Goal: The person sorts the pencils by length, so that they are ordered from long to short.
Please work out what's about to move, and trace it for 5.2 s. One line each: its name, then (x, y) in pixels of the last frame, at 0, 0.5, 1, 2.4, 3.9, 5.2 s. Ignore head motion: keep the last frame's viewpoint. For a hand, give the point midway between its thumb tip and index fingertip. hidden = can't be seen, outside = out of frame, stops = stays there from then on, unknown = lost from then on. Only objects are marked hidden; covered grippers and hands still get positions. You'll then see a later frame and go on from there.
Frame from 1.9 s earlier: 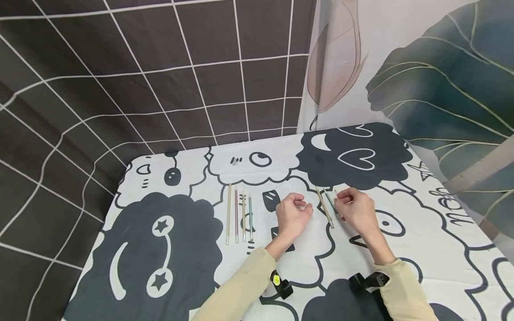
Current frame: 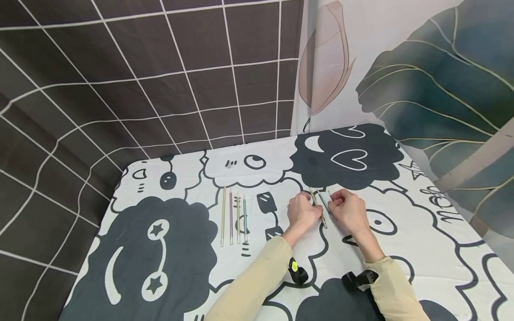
yellow pencil: (319, 209) (319, 208) (317, 209) (319, 208) (316, 207) (304, 208)
left hand: (319, 204) (322, 204) (321, 207) (323, 203) (317, 205) (309, 203)

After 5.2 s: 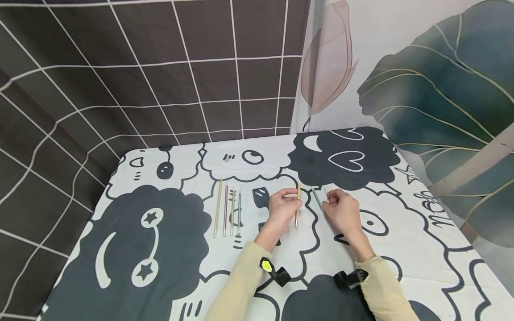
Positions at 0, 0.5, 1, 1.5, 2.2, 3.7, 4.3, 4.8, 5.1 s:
yellow pencil: (298, 204) (293, 204) (288, 204) (284, 203) (272, 204) (247, 208) stops
short teal pencil: (319, 202) (319, 202) (319, 202) (319, 202) (312, 203) (273, 210) (265, 211) stops
left hand: (303, 200) (298, 199) (293, 199) (288, 198) (276, 200) (250, 204) stops
right hand: (332, 200) (331, 197) (325, 198) (324, 200) (317, 203) (279, 210) (270, 211) stops

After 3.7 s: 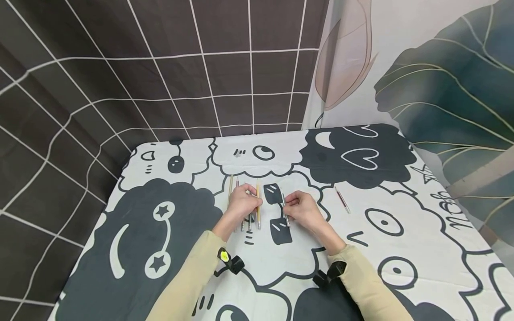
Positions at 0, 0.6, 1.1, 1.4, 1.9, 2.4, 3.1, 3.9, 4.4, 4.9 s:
short teal pencil: (285, 208) (276, 208) (274, 209) (273, 209) (273, 210) (273, 209) (269, 210) (267, 212) stops
left hand: (261, 200) (259, 202) (260, 202) (261, 202) (260, 205) (258, 206) (256, 197) (250, 195) stops
right hand: (291, 207) (282, 208) (279, 208) (279, 208) (279, 208) (278, 208) (274, 209) stops

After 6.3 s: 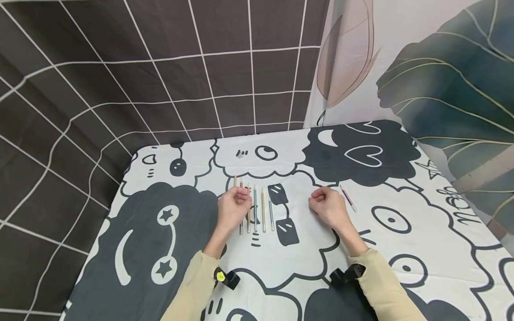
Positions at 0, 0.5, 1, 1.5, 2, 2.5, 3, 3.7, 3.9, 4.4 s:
short red pencil: (348, 198) (348, 198) (348, 198) (348, 198) (348, 198) (348, 197) (347, 197) (340, 197) (334, 200) (321, 206)
right hand: (318, 199) (330, 196) (347, 193) (355, 191) (353, 192) (352, 192) (351, 194) (345, 194) (340, 194) (326, 197)

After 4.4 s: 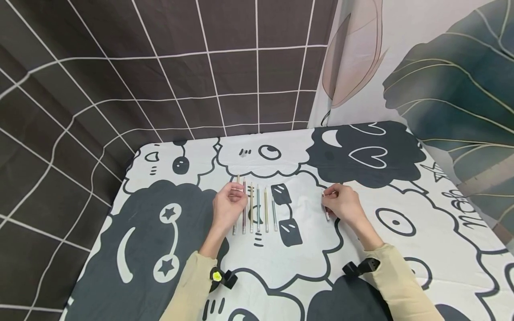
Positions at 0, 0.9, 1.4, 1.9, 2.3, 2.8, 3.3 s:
short red pencil: (325, 207) (304, 210) (295, 211) (287, 213) (283, 213) stops
right hand: (330, 198) (307, 203) (298, 204) (291, 206) (287, 206) stops

